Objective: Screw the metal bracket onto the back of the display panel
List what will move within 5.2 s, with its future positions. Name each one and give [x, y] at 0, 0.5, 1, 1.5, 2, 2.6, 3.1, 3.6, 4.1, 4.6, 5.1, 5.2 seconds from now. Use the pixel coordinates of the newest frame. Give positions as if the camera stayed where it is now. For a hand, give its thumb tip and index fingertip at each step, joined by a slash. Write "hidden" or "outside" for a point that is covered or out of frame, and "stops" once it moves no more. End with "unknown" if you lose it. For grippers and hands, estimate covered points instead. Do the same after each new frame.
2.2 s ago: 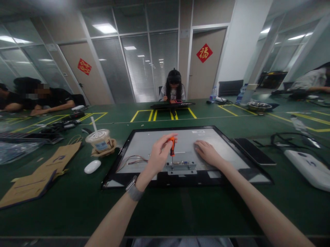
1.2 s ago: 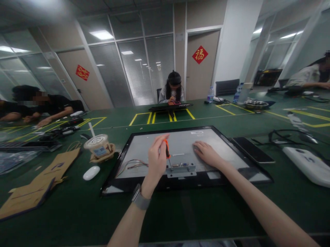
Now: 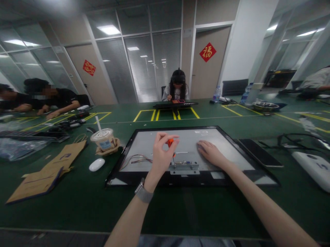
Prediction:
left hand: [175, 140]/[178, 138] [176, 141]/[177, 138] [173, 139]/[178, 136] [170, 139]/[178, 135] [169, 139]/[177, 135] [172, 139]/[178, 135] [177, 142]/[181, 135] [181, 146]/[185, 137] [177, 145]/[183, 138] stops

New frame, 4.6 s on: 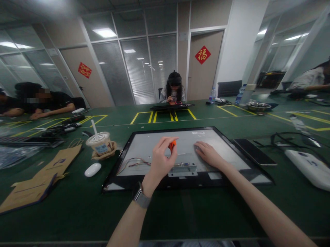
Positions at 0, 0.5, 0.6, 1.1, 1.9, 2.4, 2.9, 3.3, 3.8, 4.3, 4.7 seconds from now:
orange and black screwdriver: [173, 150] [174, 150] [174, 150] [173, 151] [176, 153] [175, 153] [185, 153] [188, 156] [189, 156] [187, 156] [185, 158]
left hand: [174, 147]/[179, 139] [173, 148]/[180, 139] [174, 148]/[180, 138] [174, 149]/[179, 137] [180, 151]/[184, 141] [177, 150]/[182, 140] [183, 150]/[184, 138] [188, 154]/[190, 142] [188, 154]/[192, 142] [184, 149]/[190, 143] [186, 149]/[188, 147]

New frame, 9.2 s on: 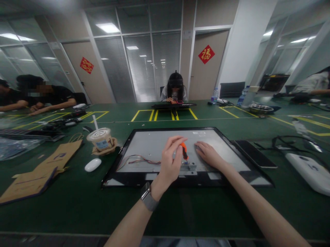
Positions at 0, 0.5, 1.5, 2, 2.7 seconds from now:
left hand: [181, 145]/[188, 140] [191, 150]/[185, 148] [183, 144]/[186, 141] [188, 148]/[187, 145] [185, 147]/[184, 143]

